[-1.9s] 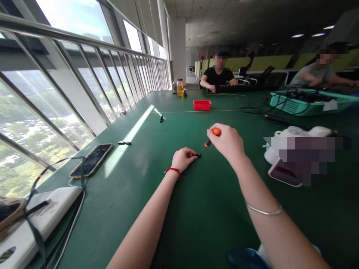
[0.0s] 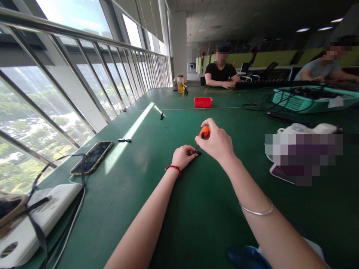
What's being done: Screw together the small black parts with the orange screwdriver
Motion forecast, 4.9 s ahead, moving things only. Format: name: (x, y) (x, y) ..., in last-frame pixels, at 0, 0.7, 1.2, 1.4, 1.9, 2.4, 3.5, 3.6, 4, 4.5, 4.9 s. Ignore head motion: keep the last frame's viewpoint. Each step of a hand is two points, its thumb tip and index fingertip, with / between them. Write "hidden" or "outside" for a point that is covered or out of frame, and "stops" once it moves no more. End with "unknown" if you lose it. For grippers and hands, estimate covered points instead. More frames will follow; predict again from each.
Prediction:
orange screwdriver: (203, 137) (202, 138) (203, 137) (213, 129) (208, 146) (203, 146) stops
right hand: (199, 137)/(202, 129) (196, 133)/(201, 138) (198, 135)/(200, 138) (209, 126)/(209, 129) (206, 151)/(203, 147) (200, 151)/(198, 148) (200, 152)/(199, 150) (200, 152)/(199, 150) (199, 152)/(198, 150) (200, 154)/(198, 151) (200, 151)/(199, 149)

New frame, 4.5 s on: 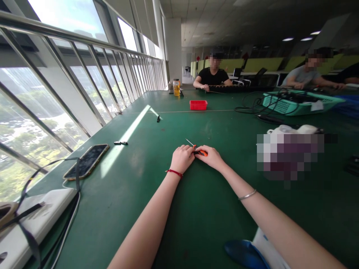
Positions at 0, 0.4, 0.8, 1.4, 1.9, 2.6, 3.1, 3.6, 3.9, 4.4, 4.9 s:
orange screwdriver: (199, 150) (200, 149) (202, 148) (200, 146) (200, 144) (194, 148) (193, 149) (206, 144) (202, 144) (193, 149) (202, 145)
right hand: (197, 156)/(195, 153) (197, 153)/(196, 151) (198, 151)/(198, 150) (197, 151)/(197, 149) (199, 149)/(196, 145) (194, 153)/(192, 152) (193, 154)/(191, 153) (206, 148)/(203, 147) (201, 148)/(199, 147) (194, 155)/(193, 154) (199, 149)/(200, 149)

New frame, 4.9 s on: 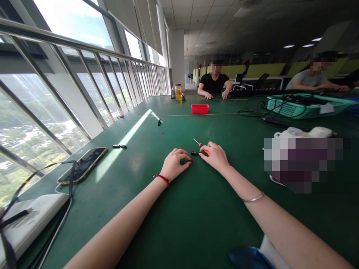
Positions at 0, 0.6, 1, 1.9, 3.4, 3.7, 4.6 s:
orange screwdriver: (203, 149) (205, 149) (204, 148) (205, 149) (212, 142) (213, 146) (213, 147)
small black part: (195, 153) (192, 155) (155, 147) (135, 155) (181, 154) (188, 150) (188, 150)
left hand: (190, 162)/(191, 162) (191, 158)/(193, 159) (157, 151)/(157, 150) (135, 154)/(133, 155) (182, 156)/(182, 156) (189, 152)/(190, 152) (188, 152)/(189, 150)
right hand: (200, 154)/(201, 153) (204, 151)/(201, 151) (204, 152)/(201, 152) (204, 153)/(201, 152) (207, 143)/(208, 141) (208, 145)/(209, 146) (208, 144)/(211, 149)

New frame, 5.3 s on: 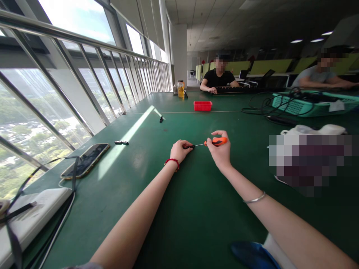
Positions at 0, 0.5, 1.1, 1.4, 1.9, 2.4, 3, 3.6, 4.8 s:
right hand: (208, 140)/(213, 136) (206, 141)/(209, 139) (206, 140)/(209, 144) (206, 139)/(210, 142) (206, 139)/(210, 142) (206, 142)/(213, 135) (207, 139)/(214, 135) (205, 139)/(209, 140) (205, 143)/(214, 131)

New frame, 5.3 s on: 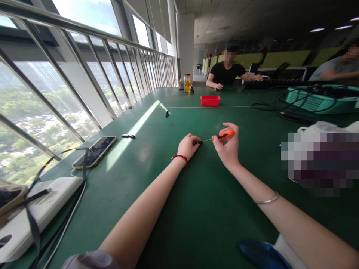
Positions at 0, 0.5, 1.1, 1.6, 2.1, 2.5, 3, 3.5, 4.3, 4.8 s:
orange screwdriver: (222, 136) (222, 138) (222, 142) (222, 137) (211, 136) (213, 141) (219, 143) (219, 133) (218, 147) (217, 147)
small black part: (199, 142) (199, 142) (199, 142) (198, 142) (198, 143) (196, 147) (195, 150) (195, 143) stops
left hand: (198, 145)/(201, 143) (198, 145)/(201, 143) (198, 144)/(201, 143) (198, 144)/(201, 143) (197, 145)/(200, 144) (194, 150)/(197, 148) (194, 153)/(197, 150) (195, 146)/(197, 144) stops
right hand: (214, 137)/(223, 126) (214, 137)/(223, 127) (214, 136)/(221, 130) (214, 139)/(219, 132) (205, 139)/(207, 140) (204, 144)/(208, 146) (207, 146)/(210, 149) (212, 132)/(217, 127) (210, 143)/(213, 146) (209, 144)/(212, 145)

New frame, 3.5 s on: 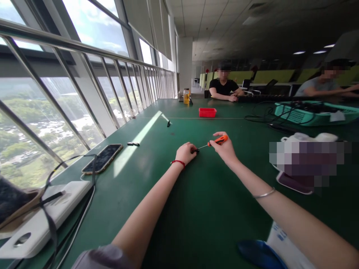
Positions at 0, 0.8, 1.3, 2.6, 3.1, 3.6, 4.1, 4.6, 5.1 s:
orange screwdriver: (217, 141) (216, 153) (215, 153) (215, 153) (215, 153) (214, 154) (217, 148) (217, 154) (218, 153)
right hand: (210, 141)/(214, 136) (209, 150)/(212, 152) (208, 150)/(210, 152) (207, 151)/(210, 153) (207, 151)/(210, 153) (206, 151)/(209, 153) (209, 148)/(213, 144) stops

